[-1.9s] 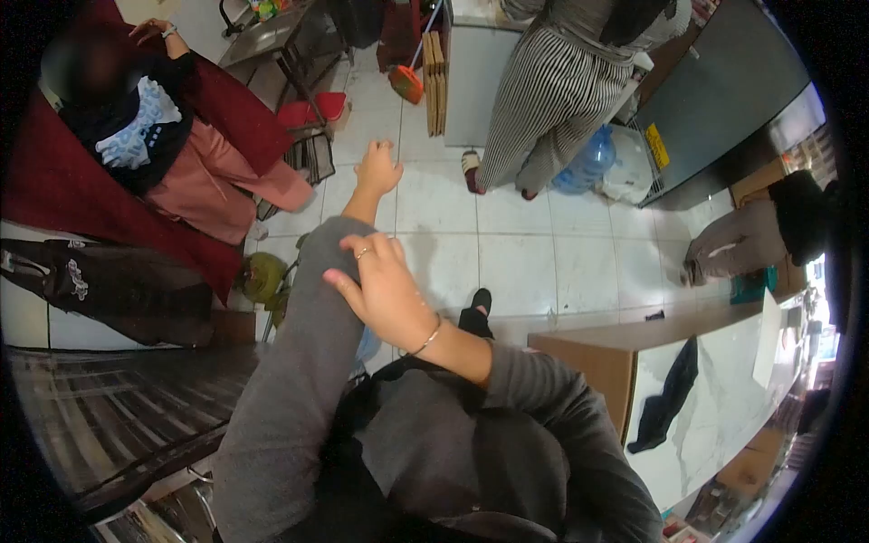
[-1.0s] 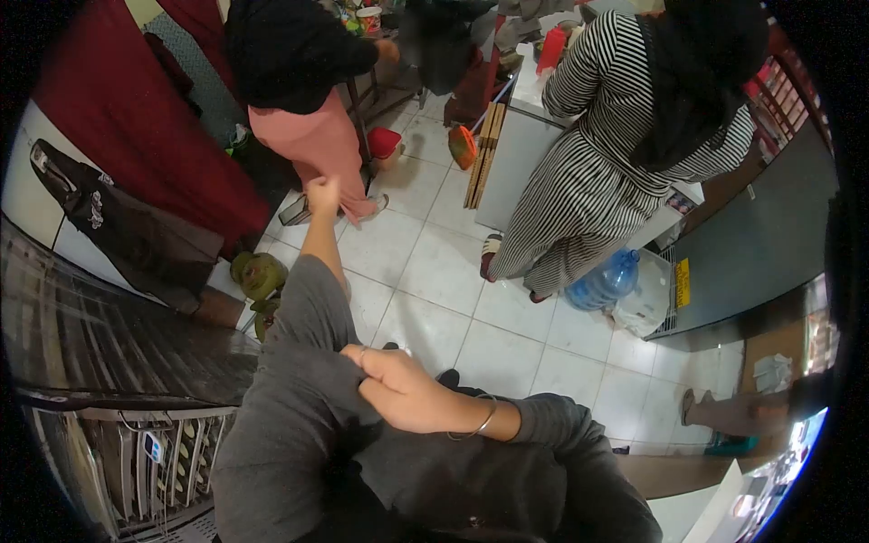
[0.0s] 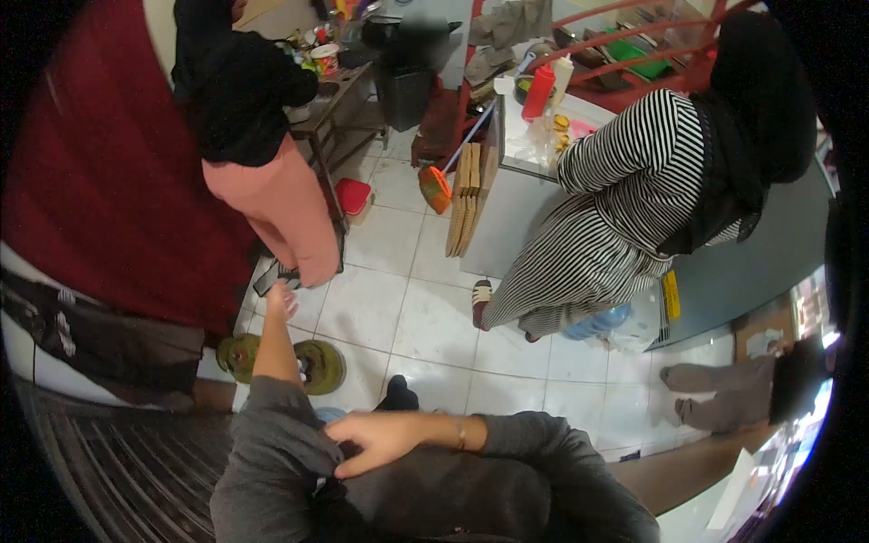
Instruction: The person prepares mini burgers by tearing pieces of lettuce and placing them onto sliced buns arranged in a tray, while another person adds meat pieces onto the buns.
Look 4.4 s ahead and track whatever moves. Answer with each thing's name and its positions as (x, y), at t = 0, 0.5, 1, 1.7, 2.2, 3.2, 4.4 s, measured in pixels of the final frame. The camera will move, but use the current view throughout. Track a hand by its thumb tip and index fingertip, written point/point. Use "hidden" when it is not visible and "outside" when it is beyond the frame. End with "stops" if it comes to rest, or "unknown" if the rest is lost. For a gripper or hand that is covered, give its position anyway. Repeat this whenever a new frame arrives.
left hand: (284, 278)/(287, 284) (562, 427)/(578, 413) (527, 449)/(554, 420) (565, 356)/(560, 358) (481, 233)/(483, 242) (392, 238)/(390, 248) (388, 159)/(383, 166)
right hand: (345, 477)/(328, 459) (552, 359)/(560, 363) (608, 386)/(598, 384) (491, 339)/(496, 343) (487, 313)/(488, 314) (481, 271)/(485, 277) (480, 82)/(482, 84)

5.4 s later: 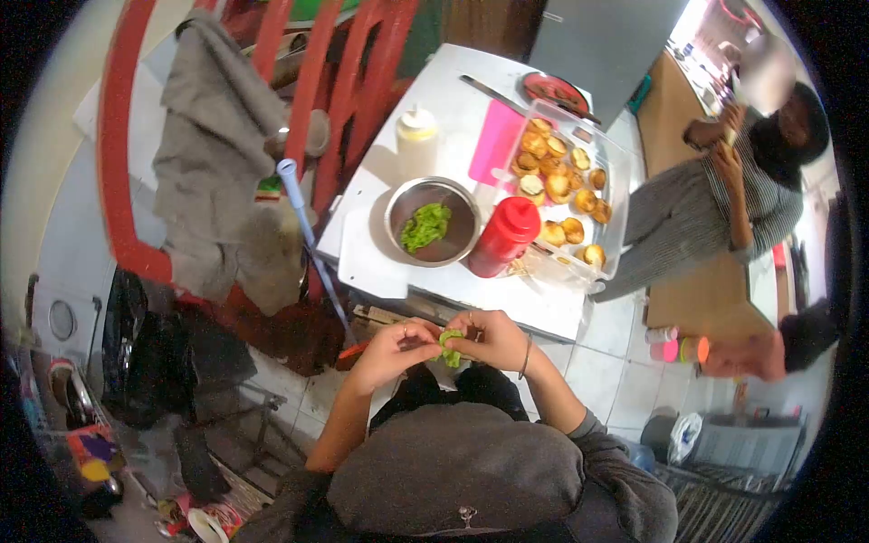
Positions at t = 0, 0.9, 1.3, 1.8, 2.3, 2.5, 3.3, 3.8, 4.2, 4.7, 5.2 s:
small lettuce piece: (451, 348) (587, 194) (522, 188) (530, 187) stops
dark toasted bun: (572, 231) (572, 231) (572, 231) (572, 231) (572, 231) (572, 231) (572, 231) (574, 228) (593, 183) stops
golden toasted bun: (551, 235) (551, 235) (551, 235) (551, 235) (551, 235) (551, 235) (551, 235) (551, 235) (551, 235) (558, 212) (564, 205)
golden toasted bun: hidden hidden hidden (615, 184) (615, 184) (615, 184) (588, 197) stops
left hand: (436, 356)/(438, 335) (488, 327)/(481, 318) (472, 332)/(462, 323) (458, 332)/(450, 323) (447, 330)/(440, 322) (438, 332)/(430, 323) (435, 333)/(427, 323) (432, 342)/(424, 332) (429, 349)/(421, 339) (435, 347)/(425, 337) (425, 336)/(417, 328)
right hand: (451, 344)/(452, 337) (588, 190)/(588, 183) (524, 181)/(525, 172) (537, 178)/(539, 167) (563, 179)/(555, 168) (597, 231)/(588, 217) (582, 250)/(579, 214) (582, 244)/(581, 208) (582, 218)/(587, 184) (563, 228)/(567, 199) (593, 282)/(586, 250)

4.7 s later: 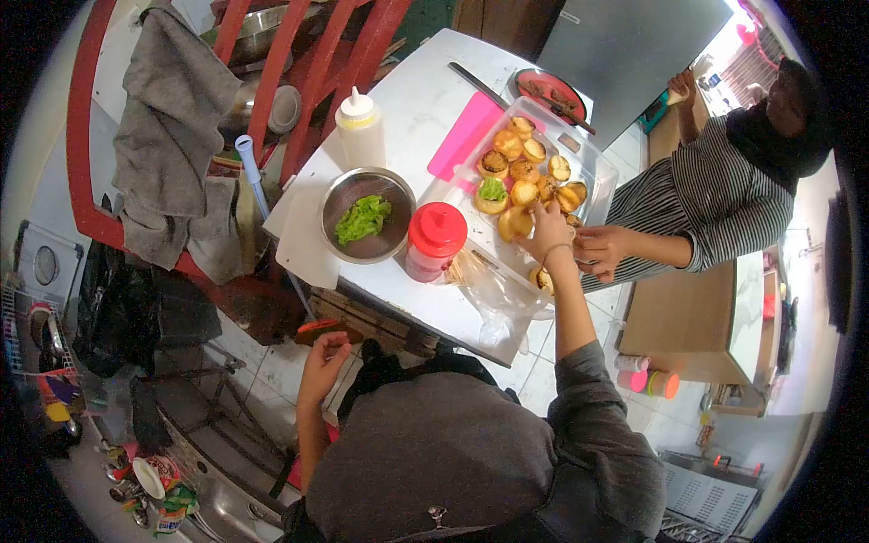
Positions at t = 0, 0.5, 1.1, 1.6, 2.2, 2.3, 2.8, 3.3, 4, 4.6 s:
large lettuce piece: hidden hidden hidden (355, 220) (370, 268) (453, 311) (427, 357) (465, 340) (566, 237) (552, 236)
left hand: (349, 346)/(344, 333) (340, 333)/(337, 323) (355, 217)/(345, 205) (345, 213)/(335, 212) (344, 262)/(342, 250) (428, 307)/(424, 293) (357, 311)/(357, 294) (456, 336)/(452, 327) (552, 226)/(546, 221) (536, 225)/(525, 221)
right hand: (519, 242)/(529, 210) (525, 314)/(526, 275) (552, 326)/(550, 294) (556, 336)/(557, 305) (579, 339)/(568, 303) (528, 336)/(513, 288) (444, 344)/(439, 330) (472, 330)/(472, 320) (581, 241)/(584, 242) (564, 240)/(565, 232)

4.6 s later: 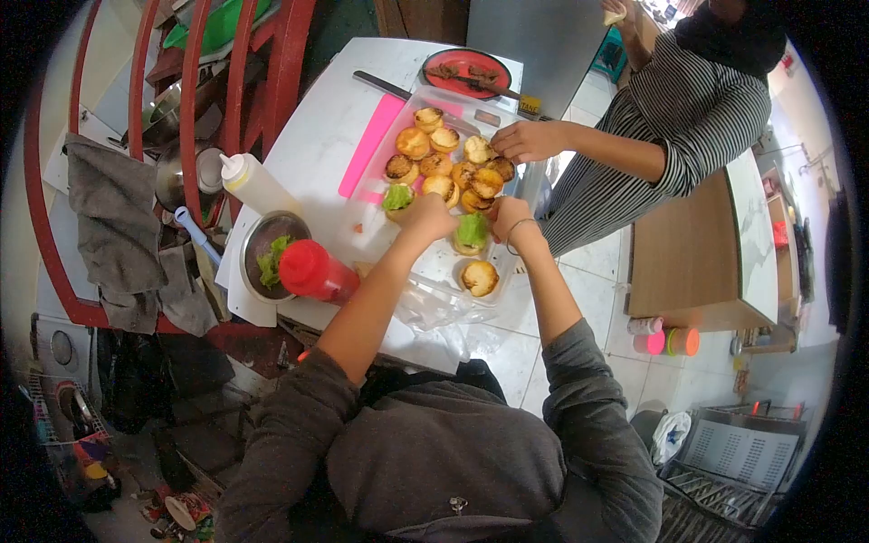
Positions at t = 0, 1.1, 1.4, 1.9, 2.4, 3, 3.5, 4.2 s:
pale lettuce piece: hidden hidden hidden (250, 259) (250, 262) (218, 283) hidden hidden
left hand: (452, 222)/(442, 220) (249, 311)/(249, 310) (266, 275)/(256, 268) (244, 263)/(242, 262) (247, 265)/(236, 246) (225, 288)/(208, 267) (280, 249)/(272, 239) (251, 235)/(240, 238)
right hand: (496, 227)/(497, 218) (514, 334)/(513, 309) (503, 325)/(507, 299) (499, 336)/(505, 307) (490, 332)/(493, 299) (398, 373)/(377, 336) (402, 374)/(393, 335) (442, 328)/(431, 294)

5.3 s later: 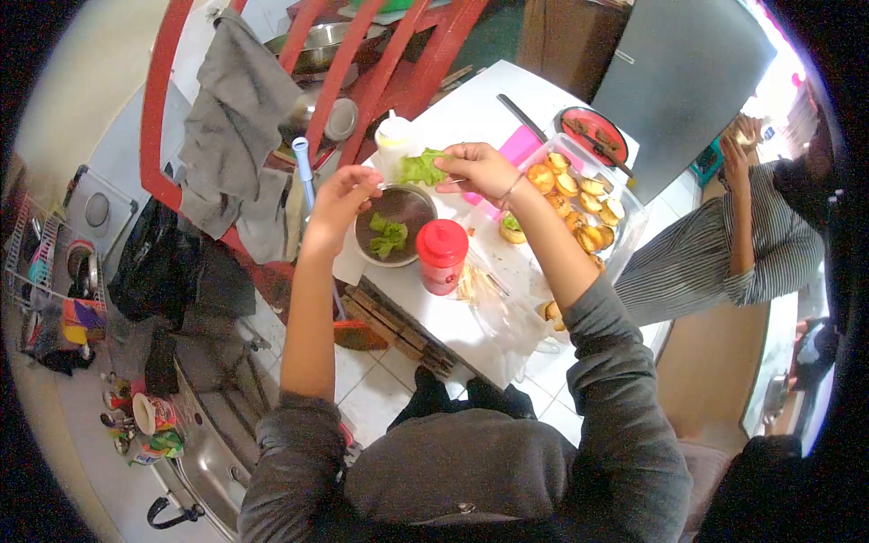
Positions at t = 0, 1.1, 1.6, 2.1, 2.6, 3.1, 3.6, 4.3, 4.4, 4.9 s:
frilly lettuce piece: (422, 168) (620, 208) stops
pale lettuce piece: hidden hidden hidden hidden hidden (377, 208) (563, 229) (609, 225) (612, 219) (628, 201)
left hand: (375, 180)/(374, 175) (610, 197)/(608, 191) (621, 189)/(618, 181) (509, 371)/(513, 355) (370, 220)/(373, 218) (363, 207)/(360, 203) (563, 232)/(554, 226) (613, 232)/(602, 217) (613, 224)/(607, 214) (616, 200)/(605, 194)
right hand: (438, 161)/(433, 164) (636, 211)/(643, 209) (638, 205)/(635, 199) (642, 203)/(637, 196) (646, 251)/(646, 239) (634, 243)/(630, 232) (577, 234)/(568, 215) (622, 235)/(617, 223) (622, 229)/(617, 215) (641, 206)/(642, 200)

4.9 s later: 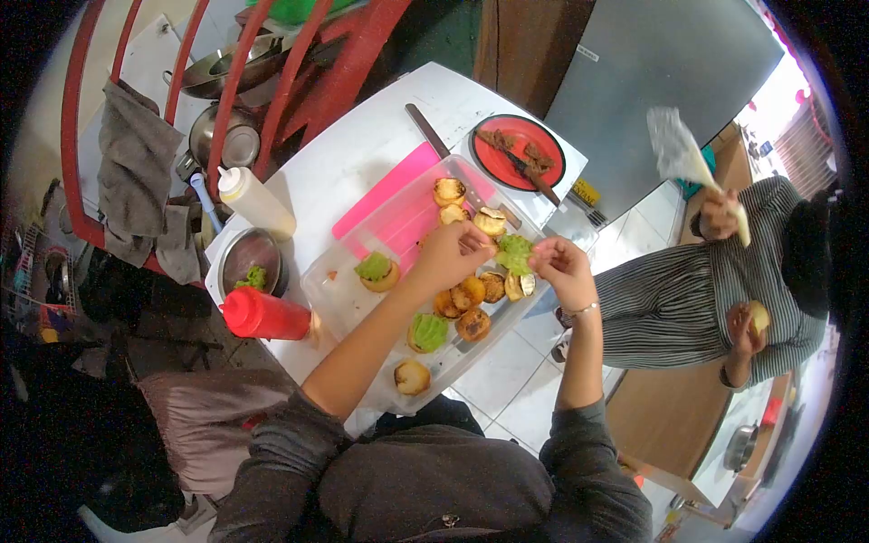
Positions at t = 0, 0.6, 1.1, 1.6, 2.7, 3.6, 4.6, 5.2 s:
frilly lettuce piece: (518, 251) (518, 251) (518, 251) (518, 251) (518, 251) (512, 246) (511, 244) (432, 232)
pale lettuce piece: (513, 252) (569, 277) (574, 284) (537, 293) (382, 309) stops
mini bun with mayonnaise: (489, 224) (490, 223) (432, 256) (380, 312) stops
mini bun with mayonnaise: (511, 257) (511, 257) (511, 257) (511, 257) (511, 257) (509, 254) (509, 253) (429, 250)
left hand: (489, 253)/(479, 243) (502, 224)/(476, 202) (438, 270)/(414, 242) (378, 327)/(368, 299) (372, 316)/(359, 301) (365, 312)/(345, 292) (379, 276)/(377, 232) (349, 278)/(350, 250)
right hand: (532, 261)/(536, 252) (583, 275)/(588, 266) (588, 282)/(592, 272) (549, 292)/(552, 280) (398, 293)/(402, 277) (505, 264)/(517, 231) (508, 261)/(505, 215) (439, 241)/(431, 200)

